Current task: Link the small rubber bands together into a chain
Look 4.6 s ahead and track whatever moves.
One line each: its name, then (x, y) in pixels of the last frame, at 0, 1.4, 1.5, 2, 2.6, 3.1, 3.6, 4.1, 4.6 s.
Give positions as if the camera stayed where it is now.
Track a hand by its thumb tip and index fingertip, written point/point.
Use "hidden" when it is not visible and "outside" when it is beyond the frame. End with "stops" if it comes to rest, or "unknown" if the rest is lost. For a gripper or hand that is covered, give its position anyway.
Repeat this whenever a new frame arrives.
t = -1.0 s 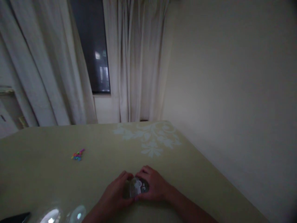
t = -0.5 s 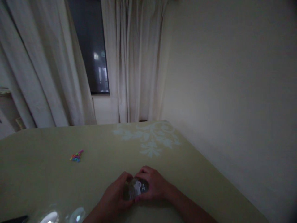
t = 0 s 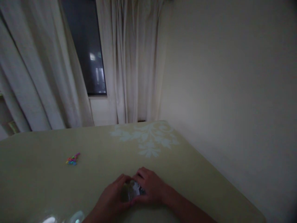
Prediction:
small packet of pastel rubber bands: (131, 191) (136, 182) (135, 180) (133, 181) (131, 182) (130, 183) (133, 178) (128, 179) (131, 181)
small packet of white beads: (139, 190) (154, 159) (159, 157) (161, 159) stops
clear plastic packet of translucent clips: hidden (130, 184) (129, 180) (127, 171) (124, 171) (117, 171) (117, 173) (116, 169) (116, 169)
right hand: (131, 205)/(132, 181) (148, 160)/(151, 153) (154, 157)/(157, 152) (140, 175)/(141, 161) (129, 192)/(130, 170) (125, 196)/(127, 174) (132, 186)/(131, 169) (131, 179)/(129, 180) (132, 180)/(132, 173)

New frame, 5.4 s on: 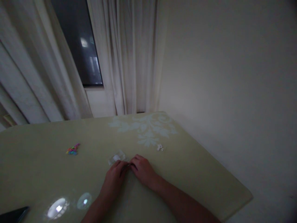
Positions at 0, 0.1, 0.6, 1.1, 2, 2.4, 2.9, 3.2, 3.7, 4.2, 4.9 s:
left hand: (127, 166)/(131, 166) (127, 166)/(130, 166) (121, 168)/(126, 164) (124, 174)/(127, 161) (125, 175)/(129, 170) (127, 169)/(127, 173) (122, 167)/(128, 166) (120, 169)/(126, 165) (129, 170)/(131, 167) (126, 166)/(129, 166) (126, 174)/(130, 161)
right hand: (130, 165)/(128, 166) (130, 164)/(128, 166) (132, 161)/(129, 162) (127, 172)/(125, 157) (130, 173)/(127, 170) (130, 168)/(128, 169) (133, 164)/(128, 163) (134, 163)/(128, 162) (131, 169)/(126, 167) (131, 164)/(126, 163) (128, 171)/(126, 161)

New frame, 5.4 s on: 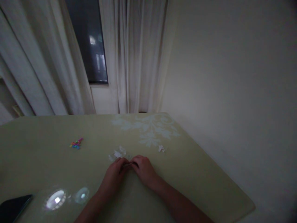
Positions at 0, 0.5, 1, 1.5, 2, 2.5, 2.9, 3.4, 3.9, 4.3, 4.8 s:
left hand: (129, 165)/(130, 167) (122, 167)/(127, 160) (128, 166)/(131, 164) (124, 166)/(129, 163) (129, 166)/(130, 161) (130, 163)/(131, 162) (129, 160)/(127, 161) (128, 160)/(128, 160) (130, 162)/(129, 161) stops
right hand: (131, 164)/(128, 165) (130, 168)/(129, 156) (130, 165)/(127, 165) (134, 158)/(129, 158) (133, 157)/(130, 158) (131, 158)/(131, 160) (131, 158)/(130, 159) (131, 159)/(130, 159) stops

